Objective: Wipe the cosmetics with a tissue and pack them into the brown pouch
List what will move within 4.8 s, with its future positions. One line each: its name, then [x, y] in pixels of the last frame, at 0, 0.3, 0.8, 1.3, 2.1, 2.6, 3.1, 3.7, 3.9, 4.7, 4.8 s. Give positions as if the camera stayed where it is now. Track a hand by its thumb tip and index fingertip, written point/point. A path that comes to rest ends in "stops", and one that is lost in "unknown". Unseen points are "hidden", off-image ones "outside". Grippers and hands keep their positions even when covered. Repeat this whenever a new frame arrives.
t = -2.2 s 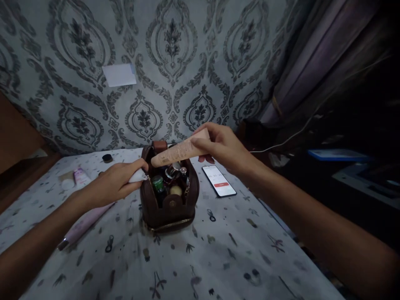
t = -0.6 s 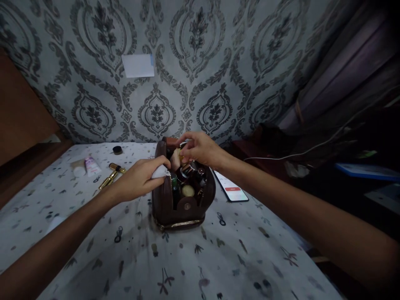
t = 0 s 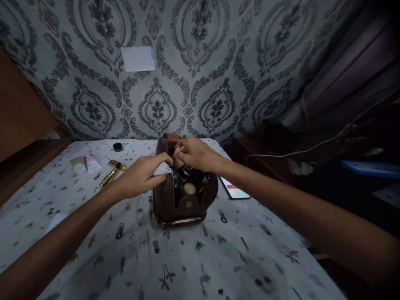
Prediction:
pink tube with silver cap: [97, 210] [97, 210] [97, 210] [97, 210] [97, 210] [97, 210] [97, 210] [97, 210] [97, 210] [111, 195] [109, 200]
white tissue: [162, 169] [163, 170] [163, 170] [162, 169] [162, 169] [163, 169] [155, 169] [55, 183] [75, 197] [99, 201] [101, 200]
left hand: [165, 172]/[172, 167] [166, 172]/[173, 167] [166, 173]/[174, 167] [166, 172]/[174, 167] [166, 172]/[175, 167] [165, 172]/[175, 167] [162, 174]/[169, 156] [62, 181]/[70, 190] [82, 197]/[78, 203] [113, 206]/[110, 194] [114, 202]/[109, 187]
right hand: [180, 156]/[176, 157] [186, 148]/[183, 151] [188, 149]/[186, 150] [192, 149]/[191, 156] [193, 150]/[184, 149] [194, 153]/[191, 158] [194, 147]/[191, 153] [115, 250]/[107, 248] [104, 230]/[104, 223] [108, 213]/[106, 207] [105, 215]/[108, 203]

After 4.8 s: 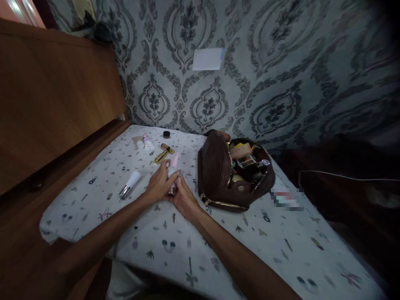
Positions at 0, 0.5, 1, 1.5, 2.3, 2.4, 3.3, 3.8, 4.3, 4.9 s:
pink tube with silver cap: [173, 170] [166, 180] [165, 176] [163, 178] [165, 178] [166, 179] [166, 181] [165, 176] [168, 192] [174, 171]
white tissue: [166, 168] [159, 179] [153, 172] [150, 169] [154, 161] [157, 161] [163, 168] [156, 189] [154, 182] [151, 173]
left hand: [177, 172]/[171, 161] [168, 153]/[164, 155] [158, 150]/[160, 155] [154, 154]/[156, 160] [162, 159]/[161, 154] [165, 161]/[164, 155] [169, 164]/[167, 167] [172, 164]/[170, 169] unknown
right hand: [177, 177]/[171, 172] [168, 185]/[166, 173] [171, 182]/[165, 175] [169, 183]/[168, 188] [165, 192]/[168, 182] [167, 193]/[168, 180] [165, 195]/[165, 174] [174, 181]/[175, 174] [179, 174]/[180, 178] [185, 169]/[185, 170]

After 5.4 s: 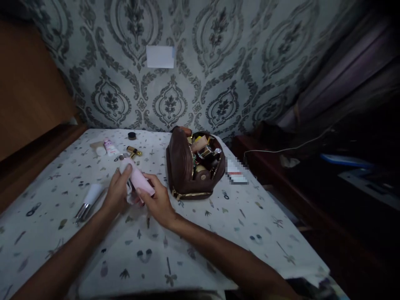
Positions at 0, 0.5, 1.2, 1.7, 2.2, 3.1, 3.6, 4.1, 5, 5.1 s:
pink tube with silver cap: [138, 178] [160, 173] [210, 171] [243, 155] [215, 127] [191, 145] [193, 141] [194, 141] hidden hidden
white tissue: [128, 179] [152, 170] [198, 168] [198, 149] [181, 151] [183, 152] [180, 152] [179, 157] [176, 161] [176, 161]
left hand: [133, 164]/[134, 170] [167, 170]/[164, 167] [216, 174]/[211, 163] [207, 156]/[211, 150] [183, 152]/[189, 146] [181, 151]/[191, 146] [180, 154]/[188, 143] [182, 159]/[187, 149] [182, 163]/[184, 154] [182, 163]/[184, 154]
right hand: [137, 190]/[139, 177] [169, 188]/[163, 178] [217, 174]/[210, 158] [268, 139]/[262, 136] [220, 118]/[225, 117] [194, 141]/[195, 137] [199, 132]/[199, 139] [200, 135]/[195, 139] [194, 162]/[189, 156] [197, 164]/[195, 158]

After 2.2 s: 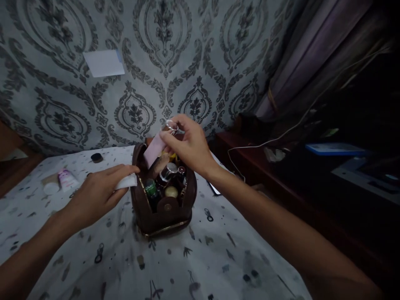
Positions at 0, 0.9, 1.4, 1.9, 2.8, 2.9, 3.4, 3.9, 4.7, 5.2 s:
pink tube with silver cap: [158, 145] [151, 164] [150, 160] [151, 161] hidden hidden hidden hidden hidden hidden
white tissue: [126, 182] [132, 182] [126, 183] [125, 191] [119, 199] [119, 199] [122, 198] [121, 199] [121, 198] [124, 197]
brown pouch: [164, 193] [165, 192] [165, 190] [164, 190] [159, 192] [159, 192] [159, 193] [157, 194] stops
small green bottle: [151, 189] [151, 189] [151, 189] [151, 189] [160, 189] [161, 189] stops
left hand: [128, 184]/[140, 171] [127, 183]/[144, 171] [126, 187]/[137, 168] [126, 194]/[136, 177] [125, 202]/[131, 185] [125, 202]/[132, 185] [127, 201]/[135, 185] stops
right hand: [161, 132]/[169, 130] [151, 160]/[155, 153] [154, 148]/[158, 156] [154, 152]/[153, 157] [143, 196]/[142, 185] [148, 198]/[148, 187] [162, 197]/[158, 186] [156, 189]/[156, 179] [166, 158]/[159, 152] [167, 158]/[163, 155]

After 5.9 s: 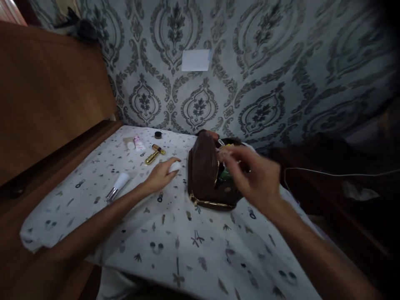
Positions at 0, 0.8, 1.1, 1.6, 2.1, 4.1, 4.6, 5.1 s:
white tube with silver cap: [118, 187] [118, 187] [118, 187] [118, 187] [118, 187] [143, 174] [153, 173] [151, 171]
long gold cosmetic tube: [152, 157] [158, 156] [171, 174] [163, 177] [165, 178] [136, 160] stops
white tissue: [174, 167] [156, 162] [165, 178] [154, 171] [154, 175] [136, 160] [146, 163] [142, 161]
left hand: [175, 169]/[180, 161] [155, 165]/[156, 159] [169, 181]/[170, 176] [163, 168]/[162, 172] [163, 167]/[162, 169] [139, 162]/[137, 160] [153, 160]/[156, 161] [148, 156]/[149, 158]
right hand: [224, 160]/[218, 152] [168, 176]/[168, 173] [170, 172]/[170, 175] [166, 174]/[169, 177] [170, 174]/[172, 178] [152, 168]/[156, 166] [166, 169]/[167, 172] [162, 169]/[163, 173]

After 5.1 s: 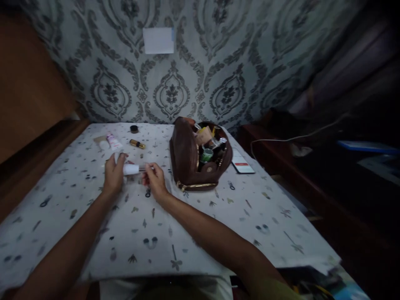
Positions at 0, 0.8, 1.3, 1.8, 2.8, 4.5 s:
white tube with silver cap: [132, 169] [138, 168] [132, 167] [129, 175] [143, 173] [158, 189]
white tissue: [119, 160] [130, 163] [127, 172] [124, 181] [96, 166] [148, 191]
left hand: [124, 154]/[127, 155] [132, 159]/[136, 157] unknown
right hand: [143, 163]/[145, 168] [141, 166]/[144, 165] [136, 170]/[139, 169] [127, 184]/[130, 178] [142, 185]/[144, 186] unknown

